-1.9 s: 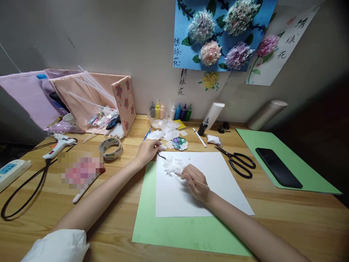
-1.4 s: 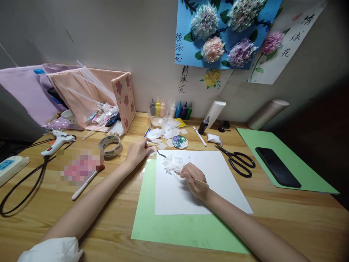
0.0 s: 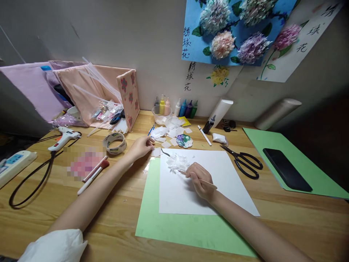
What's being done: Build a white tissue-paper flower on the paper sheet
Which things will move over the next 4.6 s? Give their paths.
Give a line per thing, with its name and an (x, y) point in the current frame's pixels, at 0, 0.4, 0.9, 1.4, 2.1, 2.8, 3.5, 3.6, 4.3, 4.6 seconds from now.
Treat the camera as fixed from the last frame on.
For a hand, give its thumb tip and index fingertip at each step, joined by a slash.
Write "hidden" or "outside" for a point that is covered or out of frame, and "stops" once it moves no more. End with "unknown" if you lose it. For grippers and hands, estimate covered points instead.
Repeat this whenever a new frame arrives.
wooden craft stick: (198, 180) (199, 179) (201, 177) (200, 183) (195, 174) (194, 187) (190, 188) (190, 187) (199, 181) (197, 182)
small white tissue square: (156, 152) (158, 149) (168, 150) (182, 169) hidden hidden hidden hidden hidden hidden
left hand: (154, 147)/(155, 144) (157, 145)/(156, 141) (169, 146)/(171, 145) (179, 165)/(182, 164) (168, 154)/(171, 154) stops
right hand: (193, 173)/(188, 179) (193, 173)/(187, 180) (197, 170)/(191, 178) (195, 178)/(190, 183) (185, 167)/(186, 175) (184, 178)/(184, 184) (179, 179)/(183, 184) (180, 178)/(182, 183) (192, 174)/(188, 181) (191, 177)/(187, 182)

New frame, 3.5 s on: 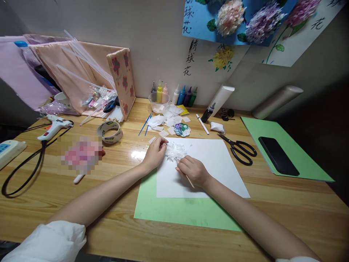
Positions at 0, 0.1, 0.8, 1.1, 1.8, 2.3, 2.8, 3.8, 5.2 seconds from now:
wooden craft stick: (186, 175) (186, 174) (196, 168) (194, 169) (189, 171) (187, 164) (197, 167) (195, 169) (190, 163)
small white tissue square: hidden hidden hidden hidden hidden hidden (153, 141) (175, 163) hidden
left hand: (164, 144)/(168, 144) (164, 144)/(168, 144) (164, 144)/(167, 144) (165, 144)/(167, 144) (165, 144)/(168, 144) (164, 144)/(167, 144) (151, 141)/(149, 142) (172, 158)/(172, 160) (162, 142)/(163, 147)
right hand: (176, 167)/(179, 171) (177, 166)/(179, 170) (189, 162)/(185, 168) (188, 164)/(184, 170) (179, 164)/(179, 169) (180, 158)/(180, 165) (192, 160)/(187, 167) (188, 165)/(185, 171) (182, 157)/(182, 164)

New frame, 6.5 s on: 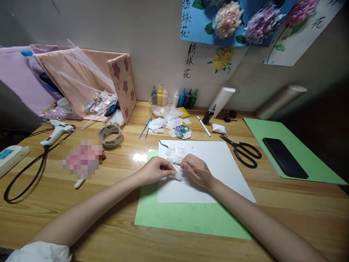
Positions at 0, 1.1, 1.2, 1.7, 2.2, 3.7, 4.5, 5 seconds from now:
small white tissue square: (177, 174) (176, 163) (175, 162) hidden hidden hidden hidden hidden
left hand: (177, 174)/(177, 175) (173, 160)/(172, 161) (171, 157)/(169, 160) (164, 152)/(166, 158) (162, 146)/(164, 151) (177, 161)/(175, 162) (165, 148)/(166, 155) (165, 149)/(167, 156)
right hand: (184, 164)/(183, 170) (181, 168)/(180, 172) (180, 167)/(180, 171) (182, 167)/(182, 173) (189, 166)/(185, 172) (188, 166)/(186, 172) (187, 162)/(187, 169) (185, 155)/(187, 164)

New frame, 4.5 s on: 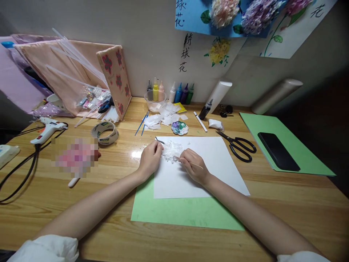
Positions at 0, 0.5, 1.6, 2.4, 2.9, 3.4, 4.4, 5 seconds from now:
wooden craft stick: (189, 163) (190, 159) (186, 164) (197, 164) (200, 162) (194, 167) (188, 162) (189, 166)
small white tissue square: hidden hidden hidden (155, 120) (170, 145) (176, 161) hidden hidden
left hand: (160, 144)/(162, 152) (161, 145)/(163, 153) (161, 146)/(162, 154) (156, 128)/(155, 128) (168, 143)/(168, 144) (174, 160)/(172, 160) (163, 147)/(164, 155) (163, 148)/(164, 156)
right hand: (182, 158)/(182, 165) (180, 151)/(182, 160) (178, 158)/(178, 164) (193, 156)/(187, 165) (196, 154)/(190, 164) (186, 162)/(185, 170) (179, 155)/(179, 163) (179, 161)/(179, 168)

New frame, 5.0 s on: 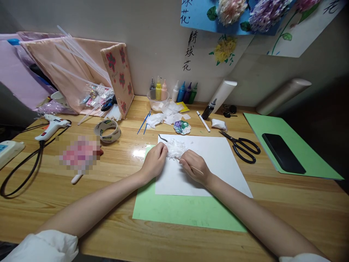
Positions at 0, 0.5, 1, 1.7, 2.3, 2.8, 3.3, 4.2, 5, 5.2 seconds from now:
wooden craft stick: (191, 166) (191, 159) (199, 162) (198, 161) (201, 166) (191, 166) (192, 162) (188, 162) (203, 148) (206, 149)
small white tissue square: hidden hidden hidden (169, 127) (178, 161) (178, 161) hidden hidden hidden hidden
left hand: (166, 147)/(166, 155) (166, 147)/(167, 155) (161, 126)/(163, 120) (168, 123)/(166, 127) (177, 162)/(174, 163) (176, 156)/(173, 157) (165, 144)/(164, 149) (165, 144)/(166, 150) (166, 146)/(165, 152) (170, 151)/(170, 156)
right hand: (182, 160)/(181, 167) (184, 154)/(184, 162) (193, 155)/(188, 164) (193, 155)/(188, 165) (195, 160)/(191, 169) (183, 161)/(182, 167) (184, 157)/(183, 164) (179, 158)/(179, 165) (198, 150)/(197, 152) (197, 152)/(199, 150)

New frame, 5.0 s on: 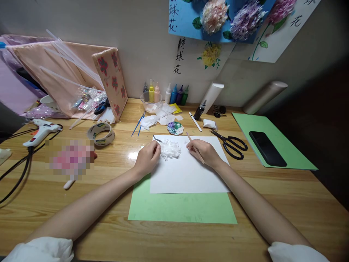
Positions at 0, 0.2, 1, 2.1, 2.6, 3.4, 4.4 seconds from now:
wooden craft stick: (195, 148) (197, 148) (194, 161) (187, 167) (190, 165) (193, 153) (187, 148)
white paper sheet with tissue flower: (188, 163) (189, 163) (189, 163) (189, 163) (189, 163) (188, 165) (176, 170)
left hand: (160, 146)/(159, 153) (164, 152)/(164, 156) (173, 164)/(174, 164) (159, 147)/(160, 152) (159, 147)/(160, 152) (153, 147)/(154, 153) (163, 127)/(160, 131)
right hand: (191, 150)/(190, 151) (190, 151)/(191, 150) (180, 162)/(183, 161) (179, 162)/(181, 171) (184, 159)/(184, 170) (192, 140)/(190, 159) (191, 136)/(186, 150)

